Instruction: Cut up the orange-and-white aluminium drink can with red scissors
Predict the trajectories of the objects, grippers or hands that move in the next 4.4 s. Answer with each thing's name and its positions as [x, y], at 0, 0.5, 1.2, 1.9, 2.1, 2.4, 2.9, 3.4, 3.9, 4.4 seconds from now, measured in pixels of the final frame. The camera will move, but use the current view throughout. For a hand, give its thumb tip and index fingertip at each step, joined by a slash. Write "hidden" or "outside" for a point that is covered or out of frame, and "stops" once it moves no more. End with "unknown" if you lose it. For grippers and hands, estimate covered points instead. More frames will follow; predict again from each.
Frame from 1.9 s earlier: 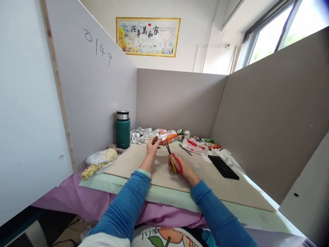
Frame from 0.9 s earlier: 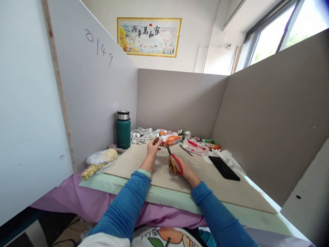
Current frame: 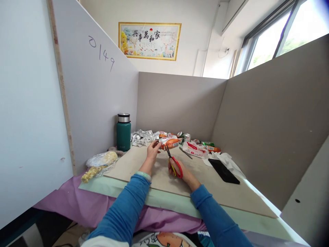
orange-and-white aluminium drink can: [169, 143] [170, 144] [168, 140] [167, 138] [166, 137] [166, 138] [167, 138] [166, 137] [175, 145] [177, 148]
left hand: [163, 142]/[160, 140] [164, 143]/[161, 141] [163, 142]/[160, 138] [162, 141]/[158, 135] [161, 140]/[157, 135] [161, 140]/[157, 135] [161, 140]/[158, 136] [160, 140]/[157, 136] [169, 146]/[166, 142] [170, 147]/[167, 145]

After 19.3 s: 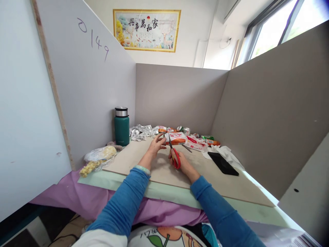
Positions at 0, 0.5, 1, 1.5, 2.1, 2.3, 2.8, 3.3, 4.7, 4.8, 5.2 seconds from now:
orange-and-white aluminium drink can: [175, 139] [175, 139] [172, 137] [172, 138] [172, 137] [173, 137] [172, 138] [174, 140] [167, 136] stops
left hand: [167, 138]/[165, 134] [168, 139]/[165, 135] [167, 138]/[162, 134] [167, 139]/[162, 134] [167, 138]/[162, 134] [167, 138]/[162, 134] [166, 138]/[162, 134] [166, 137]/[164, 136] [160, 133]/[159, 137] stops

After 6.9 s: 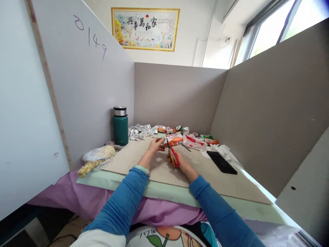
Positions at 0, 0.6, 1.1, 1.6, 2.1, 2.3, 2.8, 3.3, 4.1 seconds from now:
left hand: [167, 137]/[164, 140] [167, 138]/[163, 140] [168, 139]/[163, 140] [167, 139]/[164, 137] [167, 138]/[163, 137] [167, 138]/[164, 137] [167, 138]/[163, 136] [167, 138]/[163, 136] [166, 137]/[162, 133]
right hand: [168, 148]/[167, 156] [168, 148]/[167, 157] [168, 148]/[169, 158] [168, 149]/[169, 158] [168, 151]/[169, 158] [167, 151]/[169, 158] [166, 151]/[170, 159] [166, 152]/[170, 159] [164, 153]/[168, 158]

